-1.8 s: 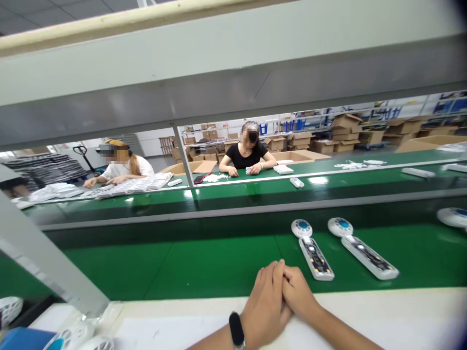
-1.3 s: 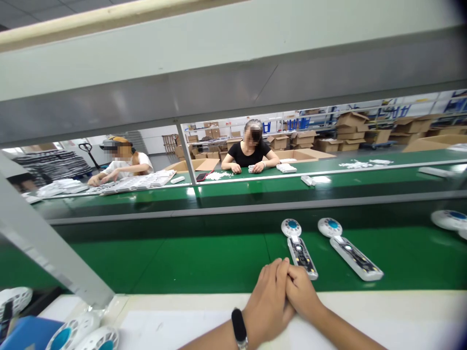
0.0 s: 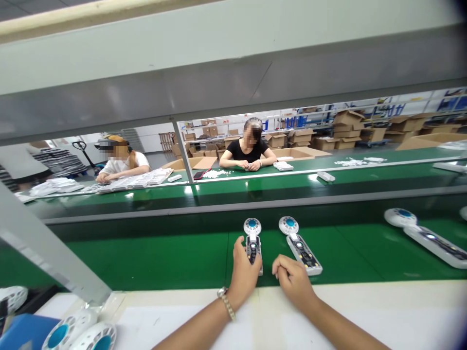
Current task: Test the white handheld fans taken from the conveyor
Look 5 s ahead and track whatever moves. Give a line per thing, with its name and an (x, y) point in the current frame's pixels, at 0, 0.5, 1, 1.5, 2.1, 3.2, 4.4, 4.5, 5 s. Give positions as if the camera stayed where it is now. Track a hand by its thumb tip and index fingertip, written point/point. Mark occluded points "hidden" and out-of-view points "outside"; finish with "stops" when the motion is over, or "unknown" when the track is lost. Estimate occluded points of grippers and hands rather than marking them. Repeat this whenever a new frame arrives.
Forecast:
white handheld fan with blue hub: (253, 245) (247, 247) (251, 250) (267, 274) (270, 279) (269, 280) (270, 284) stops
white handheld fan with blue hub: (299, 246) (282, 244) (277, 245) (296, 266) (293, 273) (293, 272) (296, 286) stops
left hand: (257, 255)/(244, 239) (256, 254)/(239, 239) (267, 256)/(258, 247) (275, 279)/(268, 261) (276, 293)/(271, 268) (279, 293)/(273, 268) (281, 309)/(273, 273) stops
right hand: (282, 267)/(277, 279) (282, 251)/(288, 243) (277, 256)/(276, 254) (296, 270)/(288, 259) (295, 281)/(286, 262) (294, 282)/(285, 261) (301, 302)/(289, 267) stops

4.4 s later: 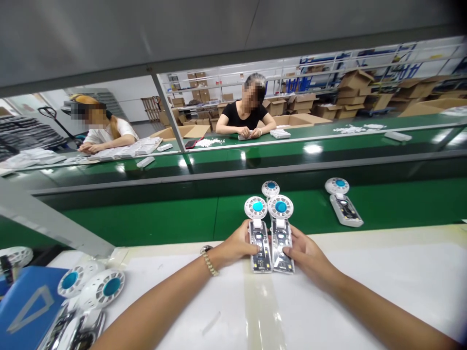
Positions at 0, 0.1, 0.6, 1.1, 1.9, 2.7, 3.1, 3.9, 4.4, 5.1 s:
white handheld fan with blue hub: (258, 235) (259, 236) (260, 237) (261, 237) (218, 295) (148, 311) (108, 320) stops
white handheld fan with blue hub: (282, 234) (283, 235) (284, 235) (284, 234) (259, 282) (153, 294) stops
white handheld fan with blue hub: (271, 193) (271, 193) (271, 193) (271, 193) (271, 193) (200, 213) (231, 206) (245, 226) (248, 228) (250, 227)
white handheld fan with blue hub: (344, 203) (344, 203) (344, 203) (344, 203) (344, 203) (265, 211) (266, 218) (271, 226) stops
left hand: (267, 252)/(262, 226) (266, 252)/(262, 226) (266, 254)/(265, 226) (268, 256)/(268, 227) (222, 248)/(236, 268) (209, 206)/(204, 206) (246, 198)/(239, 203) (255, 224)/(247, 217) (254, 236)/(251, 219) (255, 235)/(253, 219)
right hand: (284, 246)/(277, 221) (284, 245)/(277, 221) (285, 245)/(278, 222) (285, 244)/(278, 223) (253, 244)/(241, 275) (255, 204)/(261, 199) (254, 216)/(256, 218) (269, 227)/(267, 216) (271, 231)/(265, 216) (270, 231)/(264, 215)

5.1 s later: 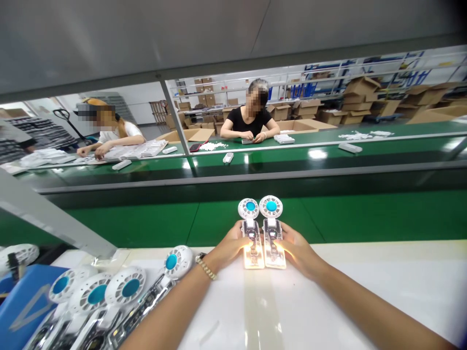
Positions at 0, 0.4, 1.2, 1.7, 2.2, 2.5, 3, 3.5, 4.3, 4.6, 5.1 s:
white handheld fan with blue hub: (108, 316) (108, 316) (108, 316) (108, 316) (108, 316) (108, 316) (108, 316) (108, 316) (108, 316) (108, 316) (99, 346)
white handheld fan with blue hub: (152, 297) (152, 297) (152, 297) (152, 297) (152, 297) (152, 297) (152, 297) (152, 297) (145, 306) (139, 338) (135, 348)
white handheld fan with blue hub: (252, 234) (251, 235) (252, 234) (251, 236) (251, 236) (252, 236) (239, 254) (217, 271) (171, 304) stops
white handheld fan with blue hub: (273, 232) (274, 233) (274, 233) (274, 235) (273, 235) (274, 235) (291, 269) (256, 293) outside outside (185, 346)
white handheld fan with blue hub: (51, 315) (51, 315) (51, 315) (51, 315) (51, 315) (51, 315) (51, 315) (51, 315) (51, 315) (51, 315) (39, 343)
white handheld fan with blue hub: (75, 321) (75, 321) (75, 321) (75, 321) (75, 321) (75, 321) (75, 321) (75, 321) (75, 321) (75, 321) outside
left hand: (257, 242)/(255, 226) (257, 243)/(254, 226) (259, 248)/(254, 226) (259, 250)/(254, 227) (259, 250)/(254, 227) (258, 249)/(254, 227) (239, 218)/(259, 240) unknown
right hand: (273, 239)/(267, 222) (273, 240)/(268, 222) (275, 245)/(270, 223) (276, 245)/(270, 225) (275, 245)/(269, 225) (275, 246)/(269, 226) (298, 221)/(276, 242) (256, 261)/(264, 234) (216, 320)/(224, 269) (216, 315)/(224, 269) outside/(197, 319)

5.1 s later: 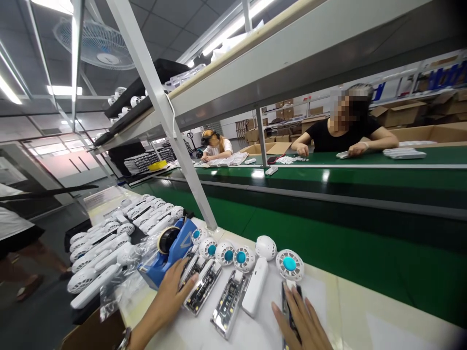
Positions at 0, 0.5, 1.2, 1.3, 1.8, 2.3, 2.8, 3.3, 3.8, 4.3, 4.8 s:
white handheld fan with blue hub: (208, 277) (246, 266) (257, 199) stops
white handheld fan with blue hub: (233, 290) (262, 288) (265, 211) stops
white handheld fan with blue hub: (258, 275) (268, 248) (282, 206) stops
white handheld fan with blue hub: (291, 297) (292, 254) (294, 215) stops
white handheld fan with blue hub: (190, 256) (220, 246) (236, 205) (236, 205) (236, 205) (236, 205) (236, 205) (236, 205) (236, 205) hidden hidden
white handheld fan with blue hub: (197, 264) (232, 256) (246, 202) stops
white handheld fan with blue hub: hidden hidden hidden hidden outside (326, 237) (323, 245) stops
left hand: (194, 272)/(188, 257) (240, 304)/(232, 253) (291, 267)/(303, 257) (296, 270)/(310, 263) (317, 274)/(332, 266) (318, 241)/(306, 212) (305, 232)/(314, 216) (305, 234)/(318, 218) stops

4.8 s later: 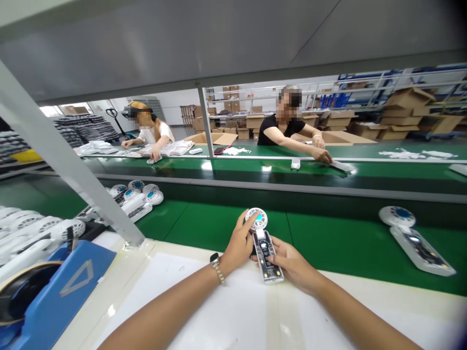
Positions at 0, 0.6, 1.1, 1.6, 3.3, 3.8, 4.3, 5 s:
white handheld fan with blue hub: (264, 245) (264, 245) (266, 243) (269, 236) hidden hidden (138, 205) (138, 205)
white handheld fan with blue hub: (412, 240) (412, 240) (412, 240) (412, 240) hidden hidden (287, 236) (272, 251)
left hand: (249, 232)/(260, 213) (249, 235)/(260, 213) (249, 232)/(258, 211) (281, 273)/(284, 236) unknown
right hand: (267, 256)/(258, 236) (267, 256)/(258, 236) (267, 255)/(259, 235) (274, 234)/(265, 230) unknown

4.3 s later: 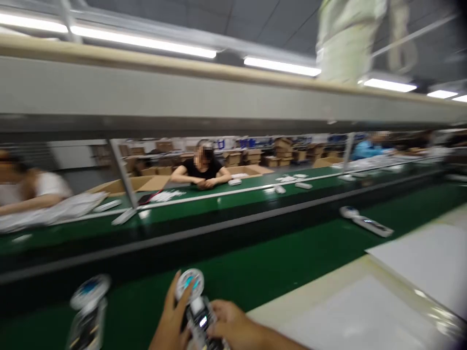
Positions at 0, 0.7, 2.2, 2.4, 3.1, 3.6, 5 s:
white handheld fan with blue hub: (198, 311) (183, 341) (184, 343) (185, 342) (188, 340) (197, 311) (119, 327)
left hand: (184, 319)/(193, 280) (192, 321)/(196, 285) (191, 325)/(196, 285) (191, 326)/(196, 285) (190, 330)/(195, 285) (186, 324)/(186, 285) outside/(228, 324)
right hand: (199, 333)/(197, 317) (205, 331)/(201, 323) (207, 339)/(198, 320) (207, 339)/(199, 321) (207, 343)/(200, 319) (215, 315)/(215, 286) (212, 313)/outside

